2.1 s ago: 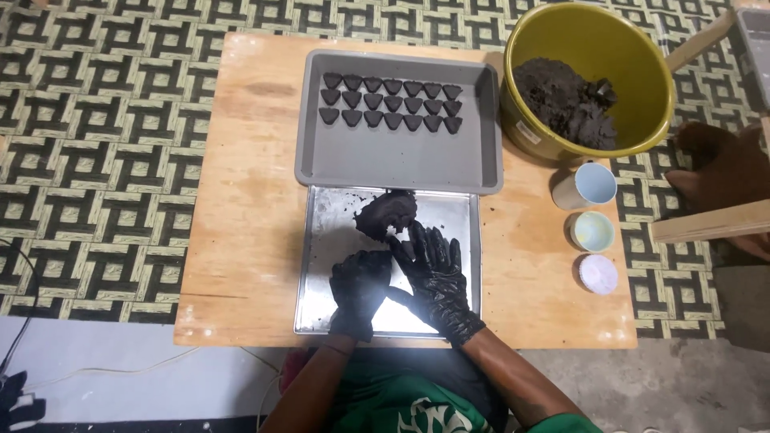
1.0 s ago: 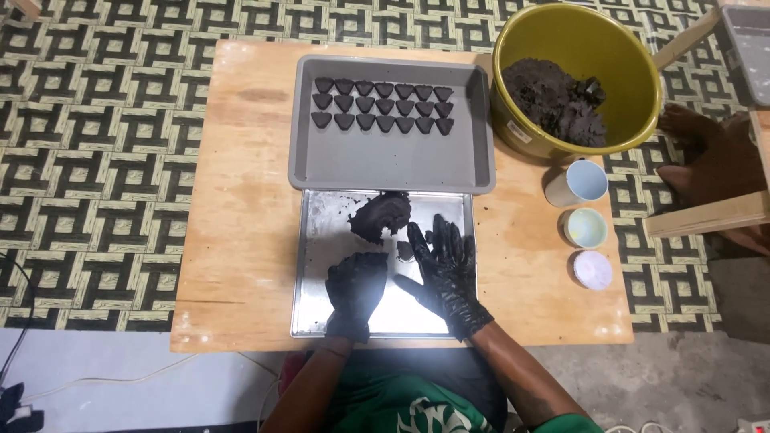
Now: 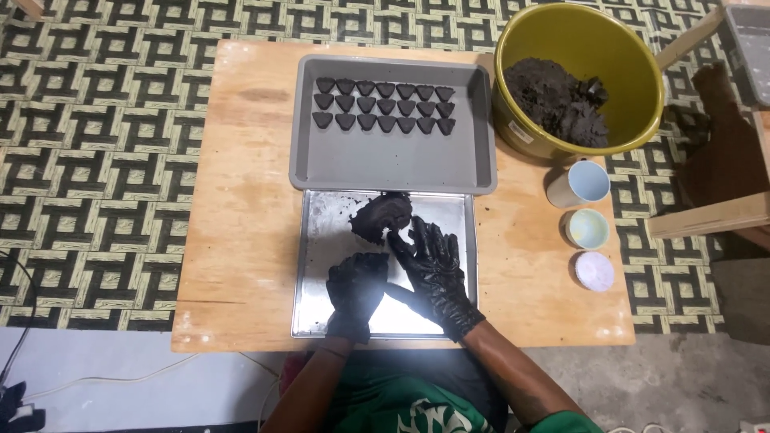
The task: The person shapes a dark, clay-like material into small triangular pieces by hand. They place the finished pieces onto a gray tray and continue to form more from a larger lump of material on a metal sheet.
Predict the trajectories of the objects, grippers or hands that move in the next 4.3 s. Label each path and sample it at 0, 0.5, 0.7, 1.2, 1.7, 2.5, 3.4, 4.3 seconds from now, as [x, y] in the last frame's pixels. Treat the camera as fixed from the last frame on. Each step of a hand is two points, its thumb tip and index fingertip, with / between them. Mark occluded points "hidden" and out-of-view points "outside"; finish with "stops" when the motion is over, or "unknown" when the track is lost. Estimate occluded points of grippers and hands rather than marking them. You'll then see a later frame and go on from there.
right hand: [393, 262]/[386, 231] [387, 281]/[398, 233] [391, 272]/[410, 223] [392, 265]/[417, 222] [394, 260]/[410, 221] [383, 263]/[389, 228] [385, 297]/[390, 248] [388, 276]/[412, 227]

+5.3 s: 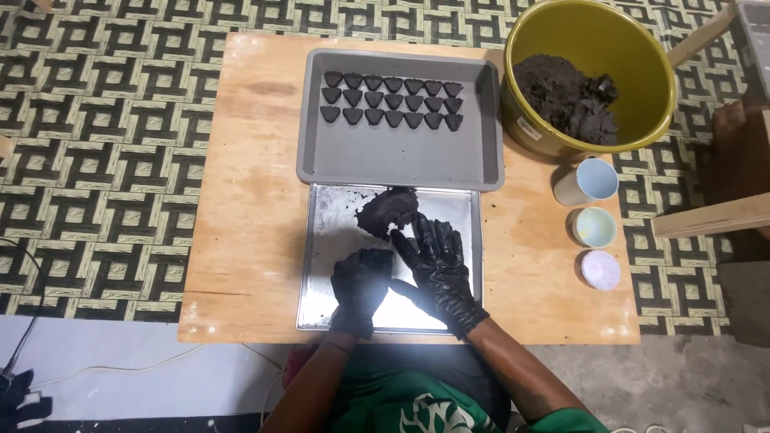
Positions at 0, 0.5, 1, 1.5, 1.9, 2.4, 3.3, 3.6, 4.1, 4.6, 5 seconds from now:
left hand: [382, 256]/[378, 269] [399, 260]/[394, 241] [408, 265]/[404, 244] [403, 282]/[401, 252] [406, 267]/[397, 255] [407, 250]/[393, 246] [396, 250]/[388, 242] [409, 249]/[398, 242] stops
right hand: [386, 281]/[390, 234] [423, 262]/[431, 221] [417, 271]/[426, 228] [414, 276]/[413, 248] [429, 246]/[431, 231] [406, 253]/[418, 238] [427, 250]/[424, 240] [427, 255]/[422, 237] [426, 244]/[426, 243] stops

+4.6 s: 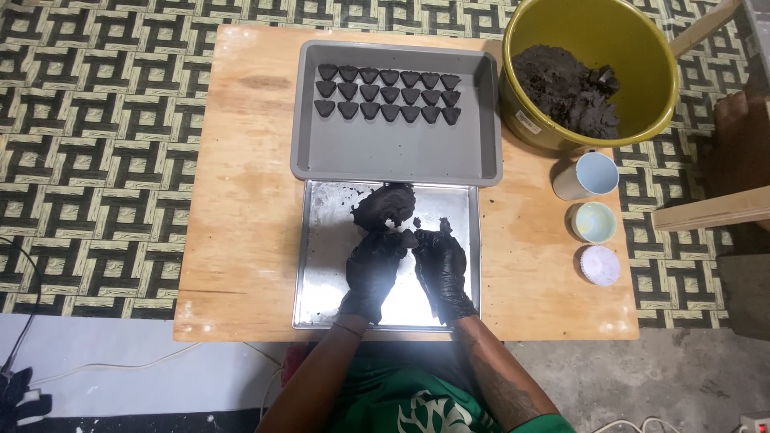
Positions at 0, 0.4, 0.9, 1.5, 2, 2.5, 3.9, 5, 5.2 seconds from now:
triangular dark clay piece: [409, 239] [408, 239] [409, 239] [409, 242] [407, 242] [405, 242] [434, 122] [449, 141] [449, 138]
left hand: [395, 252]/[394, 243] [400, 249]/[396, 241] [397, 255]/[397, 244] [361, 287]/[348, 288] [348, 263]/[347, 276] [351, 281]/[351, 290] [362, 290]/[356, 287] [353, 289]/[347, 291] [354, 289]/[346, 290]
right hand: [417, 241]/[420, 241] [417, 240]/[424, 240] [412, 259]/[420, 252] [417, 255]/[417, 234] [410, 248]/[411, 240] [402, 240]/[408, 240] [435, 140]/[434, 118] [444, 146]/[478, 115] [443, 142]/[475, 115]

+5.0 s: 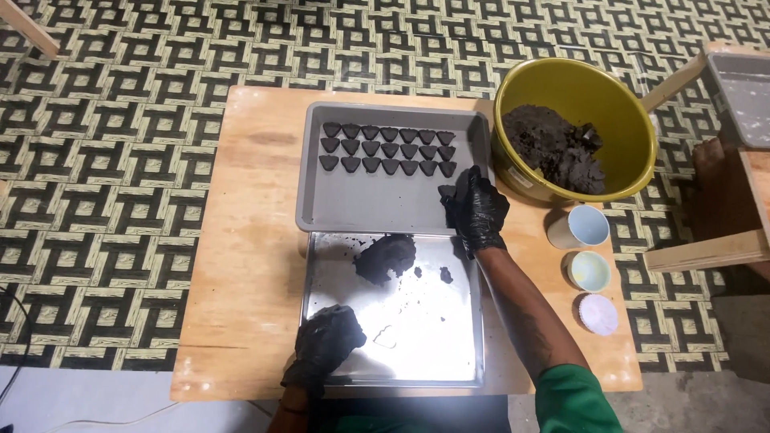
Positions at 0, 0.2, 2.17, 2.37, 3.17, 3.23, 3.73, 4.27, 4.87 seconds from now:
small dark clay lump: [445, 275] [445, 275] [445, 275] [445, 275] [445, 275] [445, 275] [445, 275] [410, 322] hidden
tiny dark clay scrap: [417, 272] [417, 272] [424, 287] hidden hidden hidden hidden hidden hidden
left hand: [355, 340]/[349, 341] [356, 339]/[348, 339] [378, 329]/[355, 335] stops
right hand: [442, 196]/[473, 168] [441, 192]/[470, 168] [464, 296]/[429, 288] [465, 290]/[430, 283] [388, 268]/[393, 266] [392, 258]/[400, 268] [410, 277]/[404, 271] [411, 326]/[401, 313] [407, 332]/[402, 315]

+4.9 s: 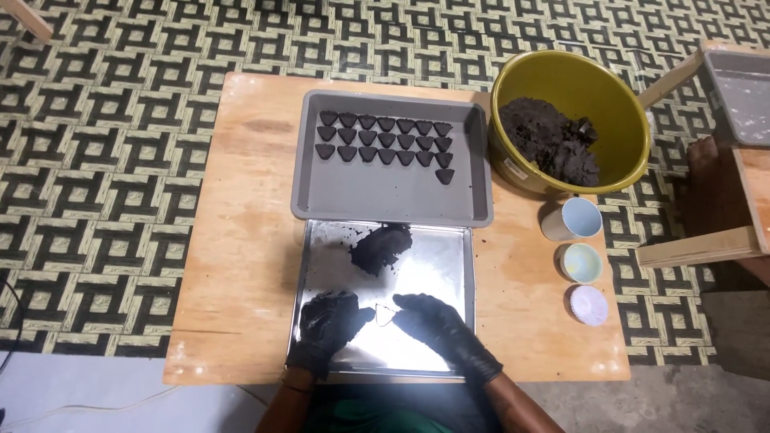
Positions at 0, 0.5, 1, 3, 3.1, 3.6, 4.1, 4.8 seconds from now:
left hand: [368, 314]/[345, 326] [367, 321]/[350, 320] [381, 328]/[381, 294] [388, 316]/[388, 294] [388, 316]/[389, 294] [392, 317]/[389, 294] stops
right hand: [400, 320]/[395, 304] [459, 286]/[416, 292] [422, 299]/[419, 285] [454, 287]/[436, 278] [462, 282]/[448, 279] [455, 280]/[430, 273] [455, 292]/[435, 291] [461, 285]/[454, 301]

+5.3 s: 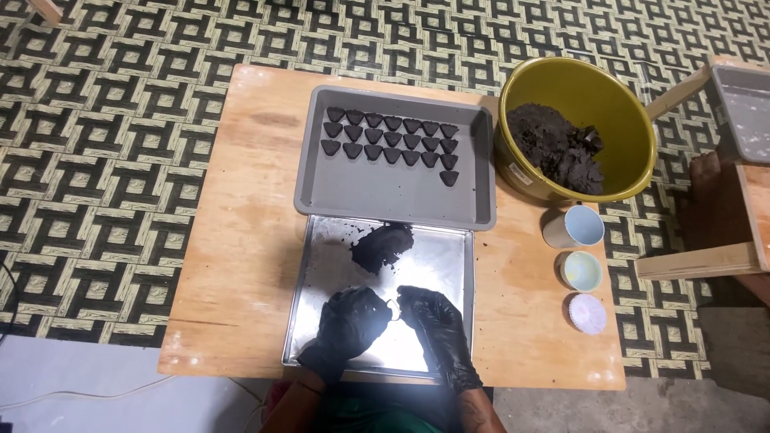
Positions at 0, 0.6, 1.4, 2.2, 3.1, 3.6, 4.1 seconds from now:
left hand: [388, 312]/[379, 314] [379, 305]/[380, 322] [385, 309]/[378, 317] [405, 332]/[400, 294] [402, 331]/[395, 305] [396, 323]/[398, 313] [391, 323]/[394, 317]
right hand: [412, 302]/[405, 288] [397, 306]/[395, 300] [393, 298]/[393, 283] [401, 298]/[403, 290] [417, 282]/[416, 274] [411, 301]/[412, 295] [399, 310]/[404, 304]

